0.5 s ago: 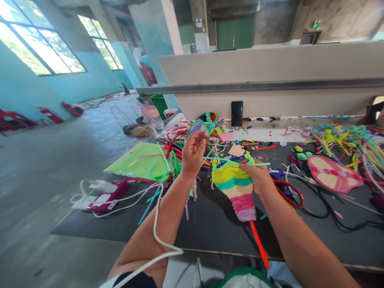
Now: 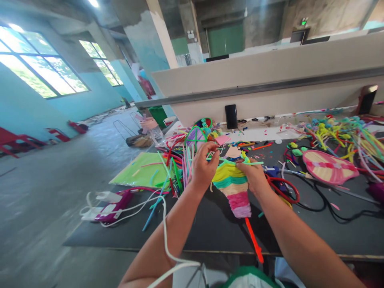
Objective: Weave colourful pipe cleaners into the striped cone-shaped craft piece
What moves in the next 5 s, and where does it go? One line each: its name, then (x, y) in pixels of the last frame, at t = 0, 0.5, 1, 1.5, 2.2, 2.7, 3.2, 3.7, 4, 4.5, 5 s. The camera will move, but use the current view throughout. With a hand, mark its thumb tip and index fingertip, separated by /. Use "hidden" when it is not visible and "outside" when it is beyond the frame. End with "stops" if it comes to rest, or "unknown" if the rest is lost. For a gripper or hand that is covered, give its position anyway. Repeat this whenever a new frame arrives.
striped cone-shaped pipe cleaner craft: (235, 188) (234, 191) (232, 194) (232, 194) (234, 194) (236, 195) (238, 199) (238, 201) stops
mint green pipe cleaner: (228, 161) (227, 164) (225, 165) (225, 166) (229, 168) (233, 166) (212, 175) (212, 177) stops
left hand: (217, 152)/(217, 147) (228, 168)/(230, 163) (227, 168)/(228, 169) (226, 170)/(226, 172) (227, 171)/(228, 173) (230, 172)/(233, 172) (233, 175)/(235, 176) (233, 177)/(236, 179) stops
right hand: (237, 165)/(239, 163) (234, 167)/(235, 165) (231, 168)/(232, 166) (232, 167)/(233, 162) (240, 163)/(240, 164) (236, 166)/(235, 163) (237, 169)/(237, 167) (234, 169)/(241, 170) (236, 169)/(243, 168) (237, 168)/(242, 168) (237, 171)/(238, 172)

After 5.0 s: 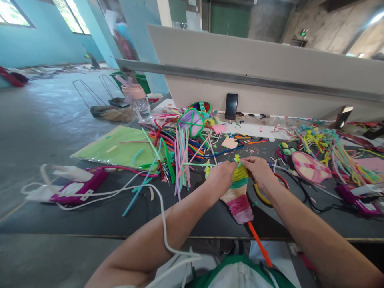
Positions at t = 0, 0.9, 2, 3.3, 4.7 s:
striped cone-shaped pipe cleaner craft: (237, 192) (237, 193) (230, 199) (248, 175) (244, 181)
mint green pipe cleaner: (211, 166) (209, 165) (197, 172) (243, 144) (236, 149)
left hand: (233, 169)/(235, 169) (235, 168)/(233, 167) (235, 161)/(234, 164) (229, 149)/(225, 143) (236, 152)/(230, 142)
right hand: (239, 161)/(239, 162) (240, 162)/(247, 157) (234, 170)/(238, 164) (272, 152)/(272, 152) (263, 153)/(259, 154)

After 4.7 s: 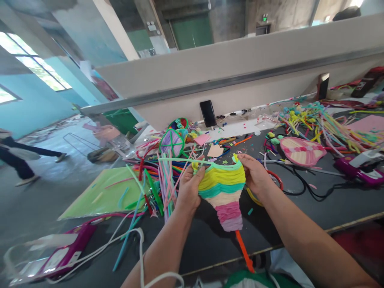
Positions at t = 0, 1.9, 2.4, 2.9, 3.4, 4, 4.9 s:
striped cone-shaped pipe cleaner craft: (224, 195) (223, 196) (221, 199) (218, 202) (222, 202) (222, 201) (225, 210)
mint green pipe cleaner: (209, 163) (209, 163) (204, 166) (199, 170) (207, 170) stops
right hand: (238, 158)/(236, 159) (230, 165)/(226, 167) unknown

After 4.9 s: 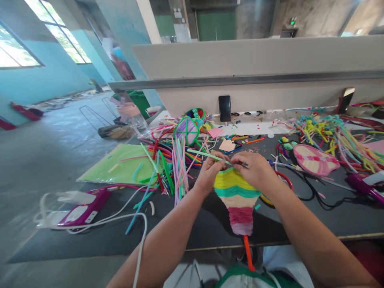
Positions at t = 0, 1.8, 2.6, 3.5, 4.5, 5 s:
striped cone-shaped pipe cleaner craft: (239, 198) (250, 202) (253, 203) (254, 206) (255, 209) (255, 209)
mint green pipe cleaner: (223, 161) (229, 172) (228, 171) (233, 173) (233, 176) (234, 178)
left hand: (225, 162)/(223, 161) (226, 163)/(229, 167) (237, 169)/(234, 164) (235, 172)/(233, 176) (233, 176)/(231, 176) (238, 176)/(233, 180)
right hand: (235, 166)/(229, 165) (240, 177)/(236, 175) (240, 174)/(236, 179) (243, 175)/(239, 182) (243, 176)/(241, 183) unknown

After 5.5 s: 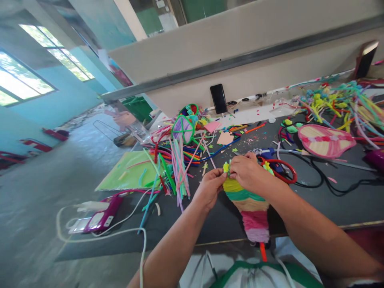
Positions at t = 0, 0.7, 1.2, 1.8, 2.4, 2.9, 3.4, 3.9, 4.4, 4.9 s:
striped cone-shaped pipe cleaner craft: (251, 204) (249, 204) (248, 204) (248, 206) (250, 205) (249, 203) (252, 205) (245, 182) (236, 201) (235, 200)
mint green pipe cleaner: (227, 174) (226, 175) (226, 173) hidden hidden hidden (237, 172) (232, 147) (232, 164) (232, 166)
left hand: (231, 173)/(230, 175) (230, 175)/(230, 175) (230, 175)/(229, 177) (231, 177)/(229, 177) (231, 178)/(230, 177) (227, 174)/(225, 173) (232, 173)/(230, 176) (223, 146)/(219, 148) (231, 162)/(228, 164) (230, 168)/(229, 166)
right hand: (232, 172)/(233, 176) (236, 167)/(227, 170) (234, 168)/(229, 173) (228, 173)/(224, 174) (222, 172)/(221, 175) (225, 175)/(217, 164) (260, 136)/(256, 132) (286, 123)/(285, 117) (234, 165)/(235, 161) (232, 169)/(234, 169)

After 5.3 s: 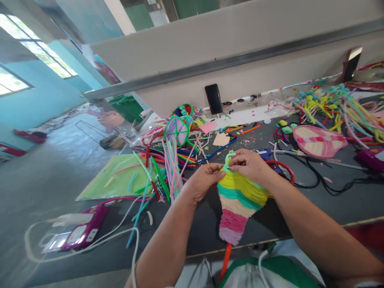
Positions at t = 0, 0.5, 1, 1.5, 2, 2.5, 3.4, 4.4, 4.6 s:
striped cone-shaped pipe cleaner craft: (239, 201) (240, 203) (240, 208) (243, 215) (239, 211) (237, 209) (230, 212) stops
mint green pipe cleaner: (229, 164) (230, 167) (234, 171) (237, 179) (234, 175) (234, 175) (230, 171) (221, 177) (221, 177)
left hand: (231, 175)/(232, 169) (232, 174)/(231, 171) (230, 174)/(231, 171) (231, 179)/(229, 175) (230, 179)/(229, 175) (230, 178)/(228, 175) (226, 172)/(226, 170) (225, 168)/(215, 169) (225, 168)/(218, 169)
right hand: (231, 168)/(230, 168) (230, 170)/(229, 172) (238, 163)/(236, 162) (238, 175)/(229, 164) (235, 177)/(226, 166) (232, 179)/(230, 176) (227, 182)/(232, 182) stops

